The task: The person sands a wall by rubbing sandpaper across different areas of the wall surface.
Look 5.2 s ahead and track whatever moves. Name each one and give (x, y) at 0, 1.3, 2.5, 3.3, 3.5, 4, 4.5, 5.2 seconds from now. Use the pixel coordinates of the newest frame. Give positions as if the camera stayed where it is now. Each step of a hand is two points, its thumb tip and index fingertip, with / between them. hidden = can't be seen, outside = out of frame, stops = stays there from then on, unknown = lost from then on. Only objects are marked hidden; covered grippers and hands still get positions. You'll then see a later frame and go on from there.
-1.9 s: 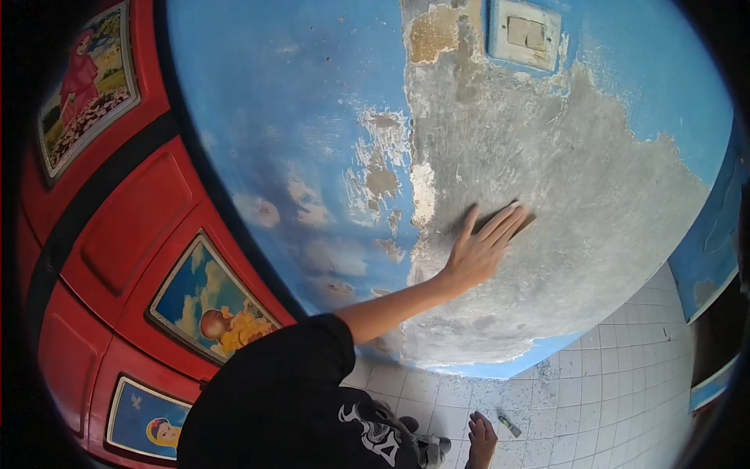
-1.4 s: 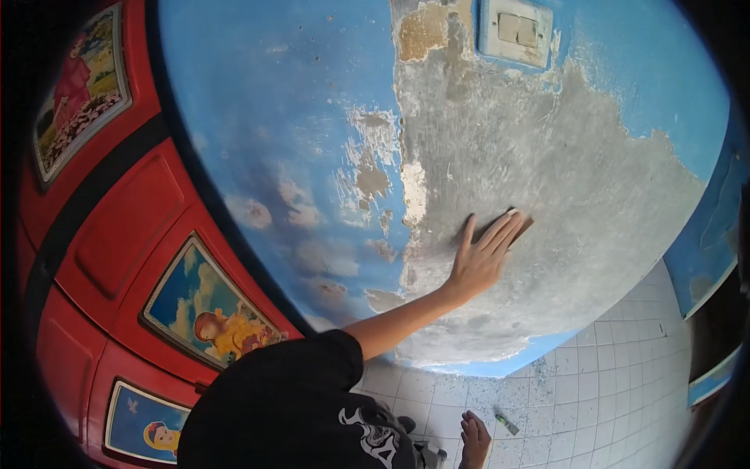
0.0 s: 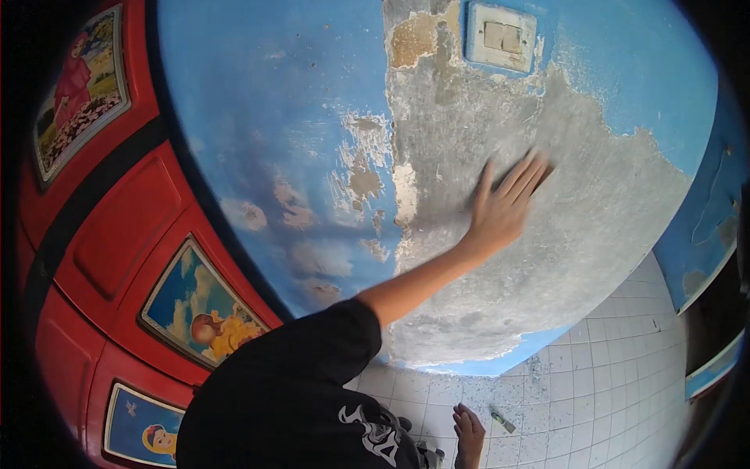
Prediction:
folded brown sandpaper: (540, 171) (526, 144) (453, 115) (424, 199) (416, 134) (419, 156) (419, 166) (423, 218)
left hand: (530, 202)/(542, 166) (518, 181)/(523, 142) (456, 167)/(447, 126) (428, 228)/(422, 196) (432, 173)/(416, 135) (429, 189)/(415, 152) (425, 202)/(416, 165) (424, 246)/(419, 214)
right hand: (466, 413)/(463, 406) (463, 419)/(460, 411) (450, 417)/(447, 410) (443, 415)/(440, 408) (442, 411)/(439, 405) (443, 416)/(441, 409) (444, 414)/(442, 407) (448, 425)/(445, 421)

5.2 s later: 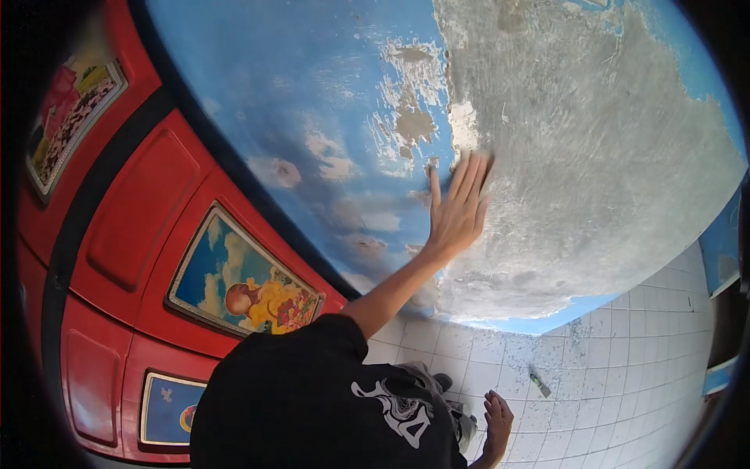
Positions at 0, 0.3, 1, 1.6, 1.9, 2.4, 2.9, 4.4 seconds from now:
folded brown sandpaper: (483, 166) (481, 136) (494, 277) (485, 397) (456, 406) (475, 298) (467, 183) (496, 127)
left hand: (485, 200)/(478, 162) (495, 172)/(476, 132) (490, 290)/(503, 269) (466, 405)/(461, 399) (453, 403)/(455, 393) (451, 291)/(460, 270) (425, 102)/(432, 102) (397, 128)/(422, 130)
right hand: (495, 399)/(491, 392) (503, 400)/(499, 394) (498, 404)/(495, 399) (507, 396)/(487, 386) (456, 410)/(454, 399) (468, 309)/(473, 279) (438, 200)/(459, 174) (437, 158)/(468, 134)

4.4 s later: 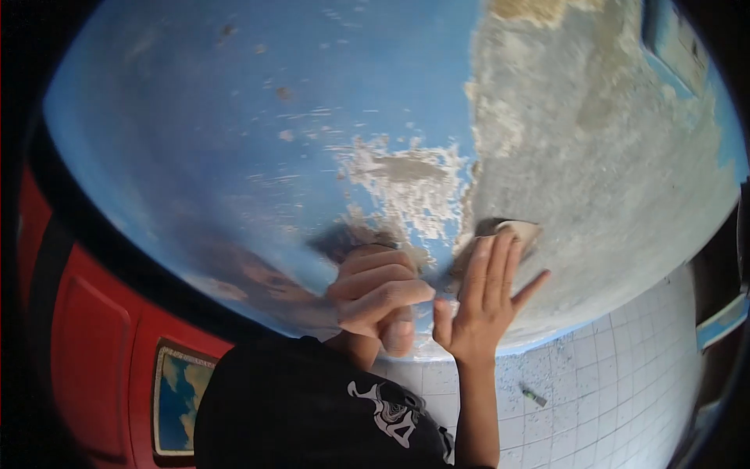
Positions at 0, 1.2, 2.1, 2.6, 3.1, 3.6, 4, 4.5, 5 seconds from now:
folded brown sandpaper: (511, 237) (454, 225) (459, 180) (437, 263) (452, 287) (449, 259) (462, 287) (498, 232) (482, 277)
left hand: (399, 328)/(425, 293) (359, 311)/(396, 288) (357, 316)/(385, 275) (365, 315)/(398, 274) (360, 327)/(399, 287) (373, 325)/(403, 289) (380, 335)/(406, 292) (387, 328)/(413, 286) (406, 324)/(417, 287)
right hand: (434, 293)/(471, 246) (408, 297)/(443, 240) (418, 275)/(449, 218) (400, 309)/(423, 263) (406, 316)/(435, 276) (413, 305)/(438, 257) (413, 315)/(436, 276) (424, 287)/(460, 238) (433, 310)/(461, 277)

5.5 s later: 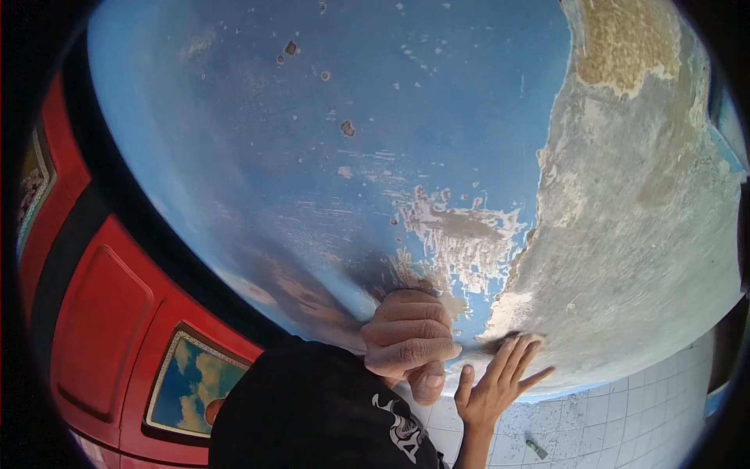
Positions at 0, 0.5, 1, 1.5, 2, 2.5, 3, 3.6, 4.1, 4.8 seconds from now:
folded brown sandpaper: (520, 342) (524, 339) (551, 410) (539, 455) (513, 449) (501, 449) (492, 441) (441, 336) (521, 266) (512, 279)
left hand: (425, 387)/(441, 349) (433, 369)/(443, 342) (442, 351)/(446, 338) (459, 396)/(457, 392) (509, 459)/(517, 446) (496, 454)/(505, 445) (491, 447)/(493, 439) (458, 309)/(460, 317) (543, 319)/(537, 273) (534, 330)/(517, 281)
right hand: (467, 363)/(507, 332) (499, 360)/(513, 335) (548, 436)/(573, 404) outside/(563, 450) outside outside/(516, 455) (484, 464)/(516, 453) (446, 468)/(455, 451) outside/(497, 463) outside

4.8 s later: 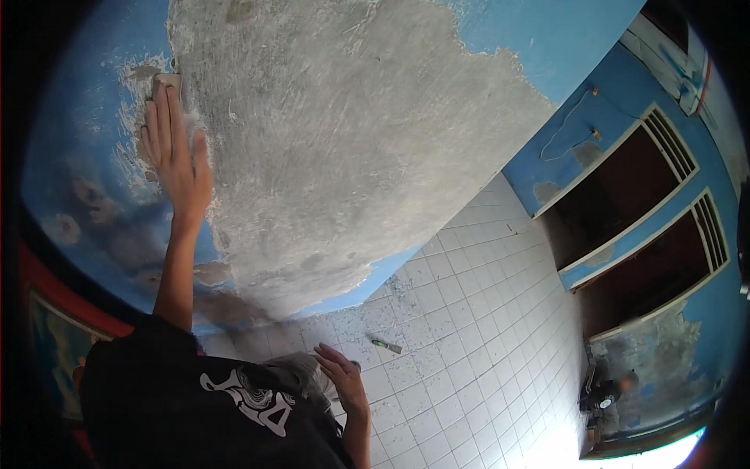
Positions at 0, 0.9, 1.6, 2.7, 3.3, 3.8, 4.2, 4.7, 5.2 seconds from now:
folded brown sandpaper: (168, 88) (159, 103) (152, 93) (189, 83) (188, 69) (185, 102) (237, 215) (227, 151) (198, 121)
left hand: (197, 126)/(172, 90) (167, 134)/(169, 93) (199, 116)/(164, 84) (247, 118)/(209, 75) (249, 108)/(213, 67) (238, 129)/(206, 91) (263, 236)/(250, 205) (275, 180)/(247, 139) (278, 139)/(234, 94)
right hand: (328, 361)/(323, 346) (327, 368)/(321, 355) (326, 372)/(319, 361) (315, 368)/(305, 358) (335, 369)/(328, 356) (343, 368)/(335, 355) (339, 364)/(331, 352) (377, 366)/(352, 358) (393, 377)/(361, 381)

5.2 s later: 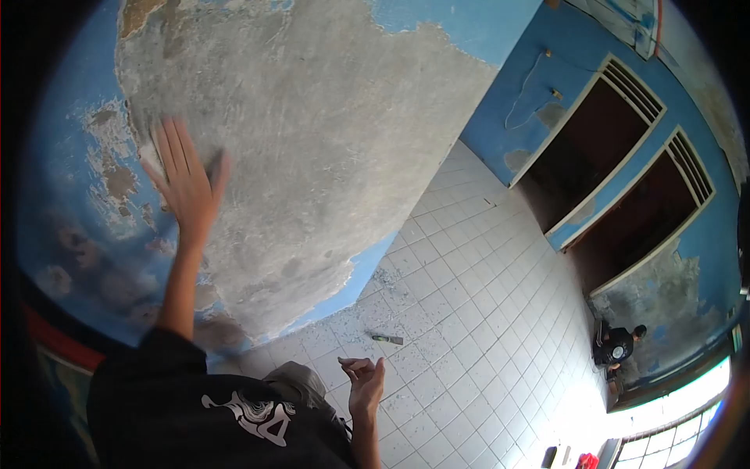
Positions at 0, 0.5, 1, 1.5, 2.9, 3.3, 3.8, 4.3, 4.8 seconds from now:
folded brown sandpaper: (155, 150) (151, 148) (144, 142) (122, 115) (172, 194) (132, 133) (134, 130) hidden hidden
left hand: (226, 151)/(181, 119) (207, 154)/(161, 130) (203, 154)/(157, 128) (185, 124)/(136, 99) (206, 222)/(177, 187) (181, 148)/(154, 116) (183, 144)/(153, 114) unknown
right hand: (386, 362)/(355, 371) (388, 355)/(358, 360) (368, 348)/(340, 354) (360, 342)/(332, 348) (334, 354)/(316, 362) (345, 353)/(322, 361) stops

